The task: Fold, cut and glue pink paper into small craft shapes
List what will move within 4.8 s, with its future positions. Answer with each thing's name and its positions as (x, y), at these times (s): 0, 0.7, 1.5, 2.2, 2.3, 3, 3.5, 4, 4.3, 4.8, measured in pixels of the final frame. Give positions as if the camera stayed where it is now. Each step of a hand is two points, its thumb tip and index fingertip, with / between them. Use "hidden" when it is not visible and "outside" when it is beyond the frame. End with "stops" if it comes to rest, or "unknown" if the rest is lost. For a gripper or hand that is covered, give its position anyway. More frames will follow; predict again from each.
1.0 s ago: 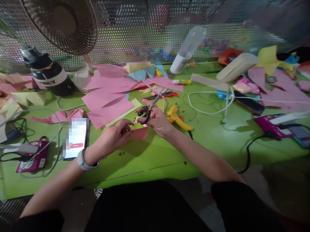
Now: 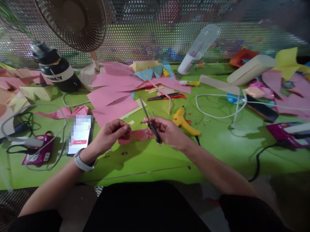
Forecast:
black-handled scissors: (150, 123) (143, 141) (142, 141) (142, 140) (142, 141) (162, 131) (158, 134) (152, 139) (151, 136) (147, 143)
narrow yellow paper strip: (130, 124) (129, 126) (128, 126) (128, 126) (129, 126) (144, 127) (144, 127) (144, 127) (135, 134) (131, 128)
pink paper glasses cutout: (137, 135) (137, 135) (137, 135) (137, 135) (137, 135) (135, 124) (143, 126) (126, 110) stops
left hand: (131, 128)/(128, 131) (129, 129)/(131, 128) (129, 130)/(131, 127) (129, 129)/(131, 127) (129, 129)/(131, 127) (123, 125)/(120, 127) (132, 125)/(125, 129) (124, 106)/(122, 104) (135, 122)/(140, 125) (134, 132)/(133, 136)
right hand: (144, 136)/(142, 126) (138, 153)/(139, 147) (138, 153)/(141, 148) (138, 151)/(139, 148) (138, 151)/(139, 148) (158, 146)/(152, 136) (154, 149)/(147, 140) (148, 150)/(144, 143) (146, 146)/(144, 142) (142, 153)/(141, 148)

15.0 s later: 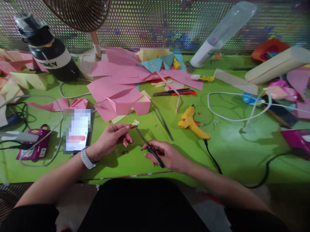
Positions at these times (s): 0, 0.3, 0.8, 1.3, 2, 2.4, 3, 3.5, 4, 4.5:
black-handled scissors: (149, 147) (149, 147) (148, 147) (150, 144) (149, 147) (148, 147) (148, 146) (170, 121) (170, 97) (161, 92)
left hand: (132, 128)/(135, 130) (133, 129)/(137, 130) (133, 129)/(137, 130) (130, 126)/(134, 123) (133, 129)/(134, 130) (133, 130)/(134, 130) (133, 129)/(135, 129) (135, 132)/(133, 134) (143, 113)/(142, 112) (143, 90)/(141, 89)
right hand: (142, 157)/(143, 152) (142, 158)/(143, 153) (142, 156)/(142, 153) (144, 155)/(143, 150) (142, 159)/(144, 153) (142, 159)/(144, 153) (142, 157)/(144, 153) (165, 135)/(166, 126) (163, 102)/(168, 100) (158, 99)/(161, 94)

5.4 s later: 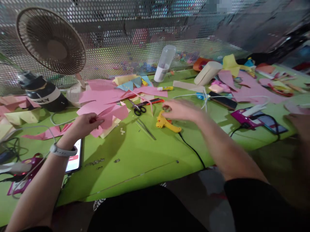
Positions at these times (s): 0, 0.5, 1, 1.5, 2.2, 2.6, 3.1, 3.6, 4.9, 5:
pink paper glasses cutout: (110, 115) (116, 124) (117, 131) (112, 125) (119, 128) (133, 142) (132, 138) stops
yellow hot glue gun: (166, 122) (165, 122) (174, 112) (162, 125) (137, 150) (139, 153) (137, 157) (133, 159) stops
left hand: (105, 123)/(99, 127) (107, 138)/(102, 136) (107, 141)/(102, 141) (105, 132)/(102, 135) (105, 139)/(103, 141) (119, 151)/(118, 148) (120, 152)/(118, 151) stops
right hand: (162, 115)/(161, 111) (168, 128)/(167, 121) (169, 120)/(169, 118) unknown

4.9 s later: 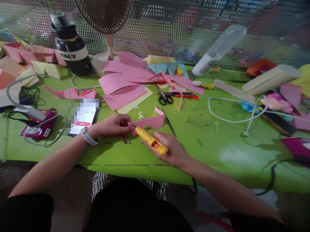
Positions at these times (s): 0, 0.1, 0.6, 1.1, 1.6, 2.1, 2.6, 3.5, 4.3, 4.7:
yellow hot glue gun: (151, 140) (151, 140) (151, 140) (150, 140) (158, 137) (195, 112) (190, 113) stops
metal tweezers: (170, 125) (170, 125) (170, 125) (170, 125) (170, 125) (170, 125) (164, 114) (187, 99) (147, 107) (146, 107)
right hand: (150, 145)/(157, 146) (150, 145)/(157, 146) (150, 145)/(157, 146) (150, 144)/(157, 145) (151, 140)/(158, 141) (183, 118)/(197, 119) (165, 121)/(169, 120) (185, 102)/(182, 104) (151, 108)/(147, 107) (151, 109)/(148, 107)

